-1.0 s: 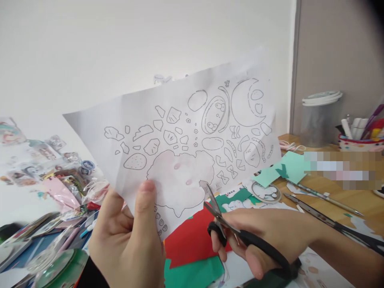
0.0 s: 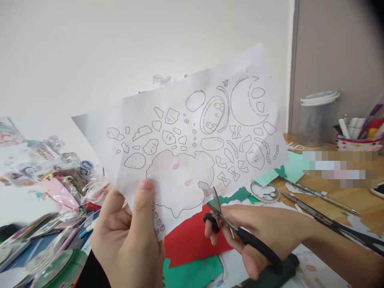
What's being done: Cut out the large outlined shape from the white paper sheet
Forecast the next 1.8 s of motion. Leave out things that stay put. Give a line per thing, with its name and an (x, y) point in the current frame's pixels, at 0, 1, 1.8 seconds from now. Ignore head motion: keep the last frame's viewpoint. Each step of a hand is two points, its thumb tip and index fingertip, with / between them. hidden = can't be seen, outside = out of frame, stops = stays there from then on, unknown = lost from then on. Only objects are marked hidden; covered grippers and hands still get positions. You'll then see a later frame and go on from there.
white paper sheet with outlined drawings: (186, 140) (180, 139) (194, 145)
left hand: (151, 185)/(149, 188) (144, 191)/(148, 200) (149, 187)/(145, 182)
right hand: outside/(213, 238) (224, 263)/(231, 240) (222, 272)/(214, 239)

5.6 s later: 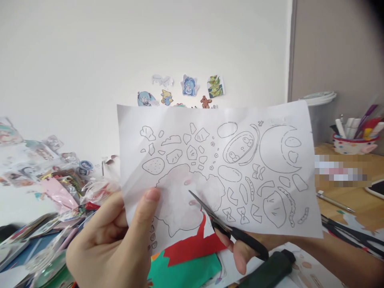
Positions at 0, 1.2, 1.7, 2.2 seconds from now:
white paper sheet with outlined drawings: (213, 168) (210, 164) (203, 163) (196, 162)
black-handled scissors: (222, 227) (227, 229) (227, 226) (242, 215)
left hand: (153, 189)/(149, 190) (161, 193)/(157, 200) unknown
right hand: (226, 276)/(235, 242) outside/(239, 249) (238, 281)/(230, 245) (239, 258)/(241, 230)

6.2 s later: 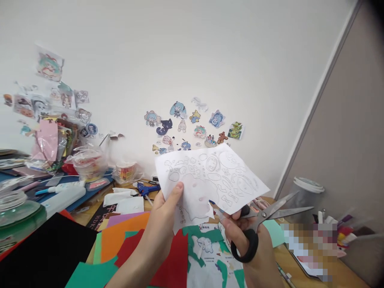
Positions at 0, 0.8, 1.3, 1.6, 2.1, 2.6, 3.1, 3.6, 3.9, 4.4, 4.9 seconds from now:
white paper sheet with outlined drawings: (203, 182) (187, 186) (184, 187) (183, 185) (161, 180) (183, 186) (204, 178) (206, 183) stops
black-handled scissors: (255, 222) (264, 232) (269, 235) (266, 231) (237, 235) (226, 233) (239, 230) (240, 231) (240, 231) (240, 227) (241, 230)
left hand: (181, 180)/(177, 175) (180, 193)/(175, 188) (178, 191)/(174, 183) (174, 186)/(166, 180) (160, 183)/(151, 172) (177, 189)/(175, 184) (191, 199)/(193, 194) (186, 200)/(188, 189) (187, 200)/(190, 190) (188, 203)/(190, 193) (184, 201)/(186, 189)
right hand: (223, 214)/(231, 216) (222, 227)/(236, 230) (228, 227)/(241, 230) (228, 227)/(240, 225) (237, 264)/(214, 250) (239, 259)/(213, 264) (242, 243)/(220, 259) (246, 248)/(217, 263) (243, 247)/(216, 256) (239, 247)/(219, 257) (243, 258)/(228, 262)

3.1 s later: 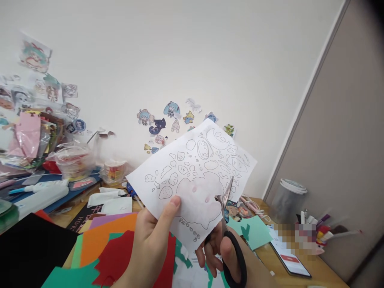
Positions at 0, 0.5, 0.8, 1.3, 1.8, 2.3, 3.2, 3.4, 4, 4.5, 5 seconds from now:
white paper sheet with outlined drawings: (193, 176) (195, 181) (194, 181) (195, 181) (195, 181) (193, 182) (198, 183) (200, 185) (203, 187) (193, 188) (193, 193)
black-handled scissors: (224, 226) (225, 227) (225, 227) (226, 223) (226, 226) (225, 229) (228, 230) (230, 229) (231, 228) (226, 231) (228, 234)
left hand: (179, 197)/(182, 191) (174, 197)/(178, 186) (175, 197)/(180, 188) (176, 200)/(180, 191) (172, 198)/(175, 187) (170, 197)/(164, 180) (173, 198)/(175, 183) (175, 201)/(177, 186) (175, 204)/(176, 188) (170, 200)/(167, 181) (173, 199)/(165, 180)
right hand: (226, 238)/(205, 256) (229, 242)/(202, 260) (226, 242)/(201, 253) (223, 242)/(205, 254) (225, 251)/(213, 258) (223, 255)/(213, 258) (226, 255)/(209, 257) (226, 256)/(211, 261) (211, 250)/(214, 263) (224, 259)/(217, 262) (236, 268)/(216, 259)

